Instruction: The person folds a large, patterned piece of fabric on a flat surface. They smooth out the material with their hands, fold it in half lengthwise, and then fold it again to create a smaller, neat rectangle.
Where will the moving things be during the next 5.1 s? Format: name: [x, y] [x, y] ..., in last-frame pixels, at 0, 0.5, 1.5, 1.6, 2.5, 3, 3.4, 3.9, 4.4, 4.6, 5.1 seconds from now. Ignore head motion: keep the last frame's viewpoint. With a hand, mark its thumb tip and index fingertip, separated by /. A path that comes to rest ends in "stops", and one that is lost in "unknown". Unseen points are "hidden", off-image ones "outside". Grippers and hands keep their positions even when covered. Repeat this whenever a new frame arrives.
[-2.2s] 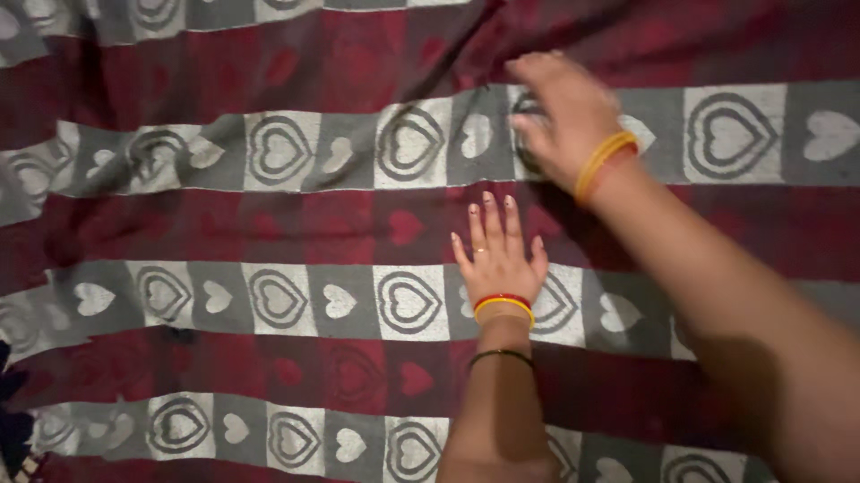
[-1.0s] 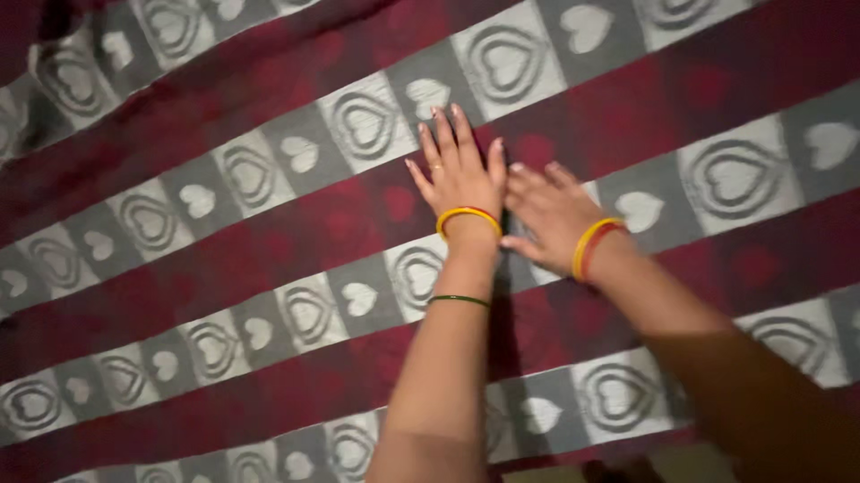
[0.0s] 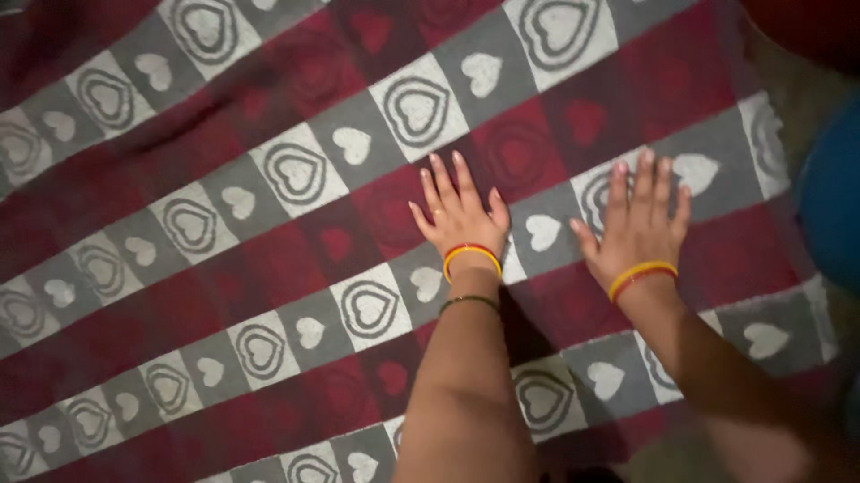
maroon and grey striped sheet with heart pattern: [370, 215] [370, 215] [370, 215] [370, 215] [370, 215] [370, 215] [370, 215] [370, 215] [370, 215] [370, 215] outside
left hand: [496, 192]/[457, 153] [501, 186]/[462, 145] [496, 188]/[460, 149] [496, 186]/[461, 148] [467, 42]/[387, 81] [468, 41]/[391, 81] [468, 36]/[392, 78] [472, 41]/[402, 91] [420, 13]/[366, 64] outside outside
right hand: [578, 224]/[627, 164] [525, 99]/[535, 22] [529, 83]/[506, 35] [528, 83]/[504, 35] [515, 51]/[467, 22] outside outside outside outside outside outside

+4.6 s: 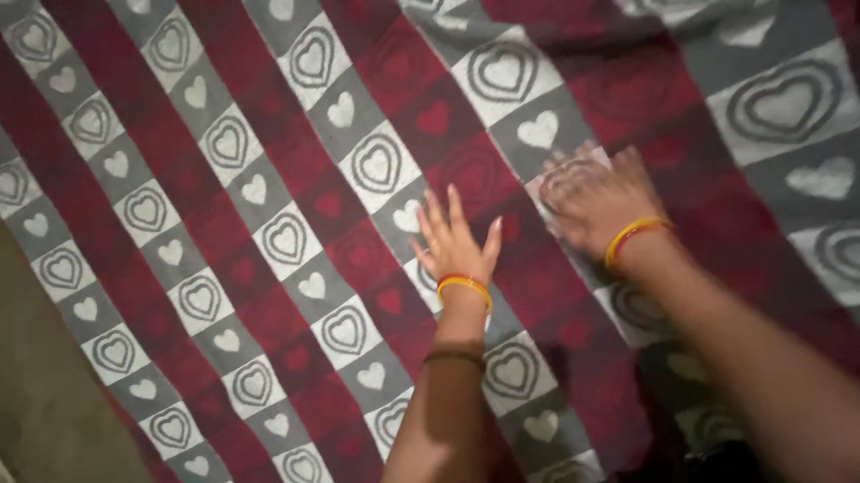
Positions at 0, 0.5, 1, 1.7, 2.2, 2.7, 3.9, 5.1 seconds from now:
maroon and grey striped sheet with heart pattern: [403, 201] [398, 165] [388, 133] [232, 137] stops
left hand: [499, 224]/[449, 189] [549, 151]/[485, 118] [550, 153]/[485, 123] [553, 156]/[490, 127] [503, 163]/[447, 103] [247, 193]/outside unknown
right hand: [566, 230]/[557, 191] [646, 45]/[663, 2] outside [664, 5]/outside [657, 122]/[656, 62] outside unknown

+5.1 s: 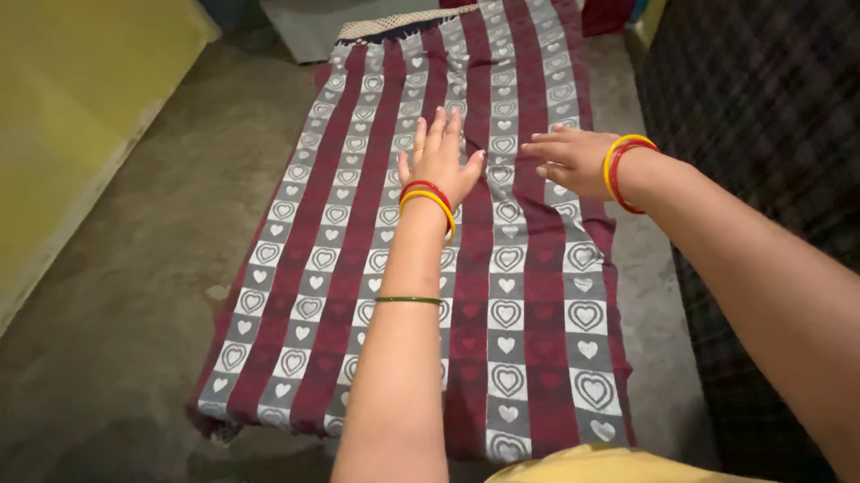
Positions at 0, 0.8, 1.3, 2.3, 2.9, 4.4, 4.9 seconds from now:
maroon and grey striped sheet with heart pattern: [430, 201] [430, 201] [430, 201] [461, 236] [472, 241] [472, 208] [478, 195]
left hand: [481, 160]/[454, 111] [589, 148]/[551, 114] [569, 159]/[534, 134] [574, 183]/[558, 187] [598, 172]/[590, 174] [569, 156]/[560, 160] [575, 156]/[566, 158]
right hand: [540, 172]/[524, 150] [648, 125]/[618, 116] [605, 137]/[585, 134] [567, 172]/[568, 163] [604, 148]/[606, 144] [578, 125]/[584, 123] [589, 109]/[597, 107]

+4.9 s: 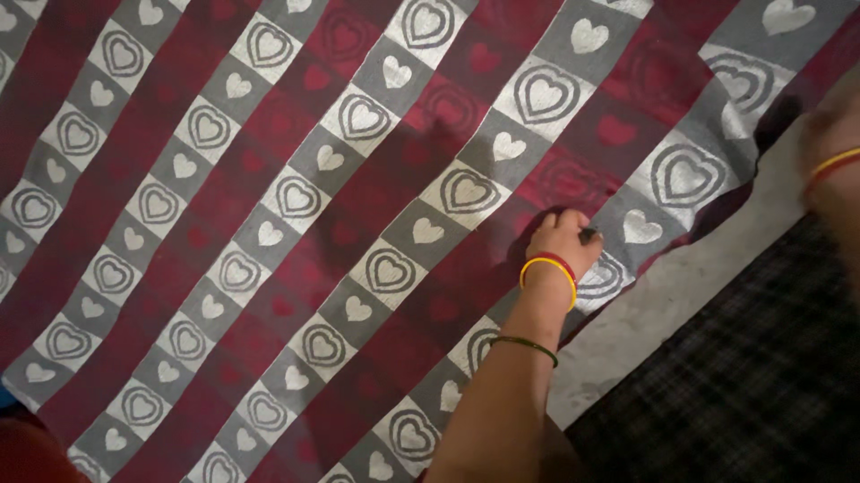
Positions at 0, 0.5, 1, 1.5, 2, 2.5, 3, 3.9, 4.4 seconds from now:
maroon and grey striped sheet with heart pattern: [370, 195] [352, 213] [345, 244] [345, 244] [345, 244] [367, 148] [434, 91] [431, 85] [447, 37]
left hand: [596, 239]/[582, 223] [493, 233]/[466, 212] [510, 251]/[474, 211] [510, 256]/[480, 218] [512, 251]/[472, 213] [613, 134]/[584, 102] [695, 54]/[659, 10] [691, 84]/[652, 36] [697, 62]/[654, 23]
right hand: [740, 153]/[761, 159] [620, 171]/[634, 110] [519, 259]/[503, 214] [499, 232]/[501, 179] [621, 145]/[652, 94] [743, 49]/[757, 39] outside outside outside

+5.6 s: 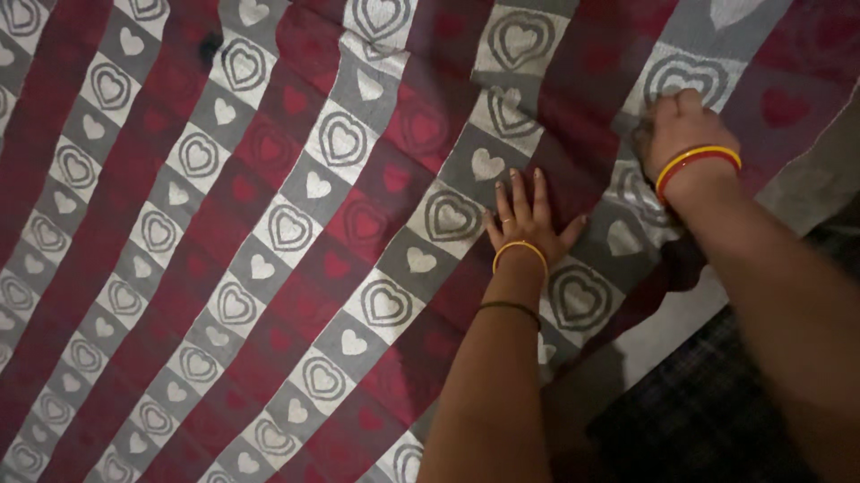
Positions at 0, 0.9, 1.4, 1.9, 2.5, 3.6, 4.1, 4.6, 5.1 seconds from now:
maroon and grey striped sheet with heart pattern: [343, 228] [319, 156] [349, 140] [368, 110] [362, 142] [379, 209] [409, 228] [436, 226] [411, 200]
left hand: [585, 221]/[536, 169] [661, 44]/outside outside/[633, 2] outside outside outside outside/[513, 17] outside/[518, 14] outside/[522, 18]
right hand: [636, 138]/[659, 106] [772, 14]/[774, 0] outside outside outside outside outside outside outside

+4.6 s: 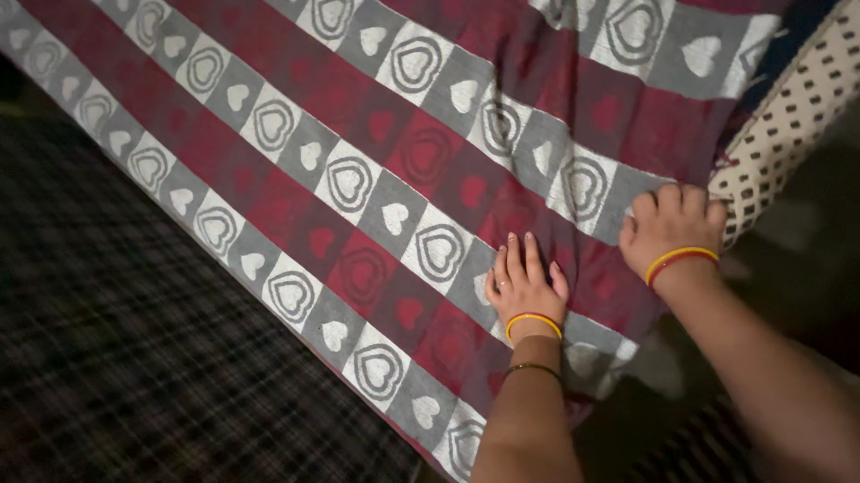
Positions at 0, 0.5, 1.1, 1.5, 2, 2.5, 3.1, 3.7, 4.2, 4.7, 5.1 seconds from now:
maroon and grey striped sheet with heart pattern: [376, 168] [400, 127] [411, 107] [438, 106] [456, 94] [480, 90] [516, 37] [493, 10] outside outside outside
left hand: [551, 263]/[527, 233] [550, 268]/[527, 237] [702, 152]/[662, 128] [812, 191]/[791, 186] [837, 189]/[815, 194] [823, 6]/outside [815, 1]/outside outside outside outside outside
right hand: [629, 221]/[645, 208] [709, 103]/[737, 72] outside outside outside outside outside outside outside outside outside

